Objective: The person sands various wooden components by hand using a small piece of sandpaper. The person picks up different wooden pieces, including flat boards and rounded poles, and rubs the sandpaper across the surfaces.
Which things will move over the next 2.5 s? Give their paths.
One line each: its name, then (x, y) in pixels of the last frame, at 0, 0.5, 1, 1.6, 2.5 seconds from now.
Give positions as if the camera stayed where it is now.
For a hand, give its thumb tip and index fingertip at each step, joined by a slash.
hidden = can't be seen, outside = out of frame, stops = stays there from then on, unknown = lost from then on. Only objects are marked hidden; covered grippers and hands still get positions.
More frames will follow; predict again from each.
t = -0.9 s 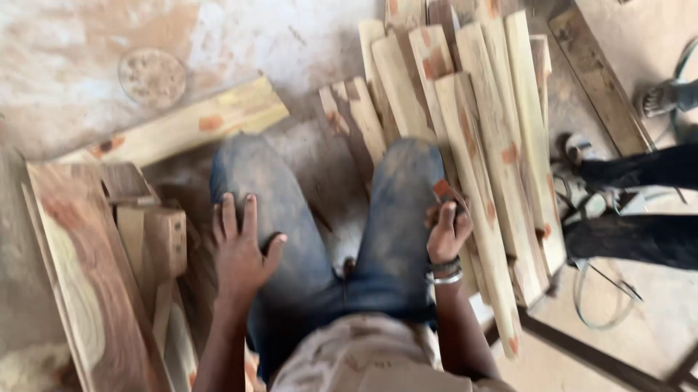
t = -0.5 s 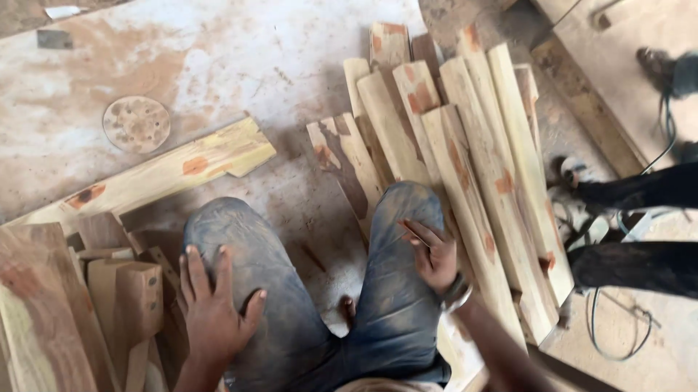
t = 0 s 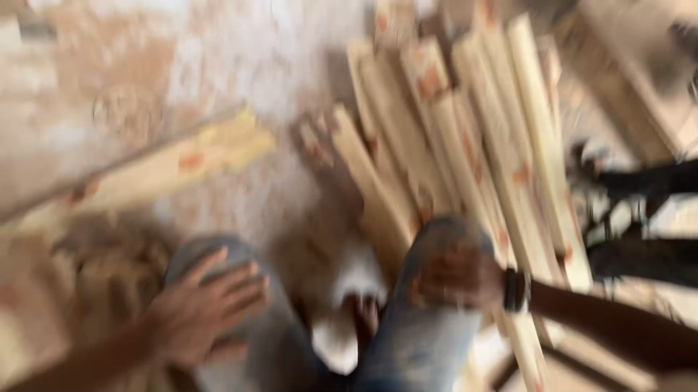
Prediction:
small reddish-brown sandpaper piece: (419, 290) outside outside hidden hidden
left hand: (240, 354)/(259, 301) outside outside outside unknown
right hand: (449, 302)/(422, 284) outside outside outside outside

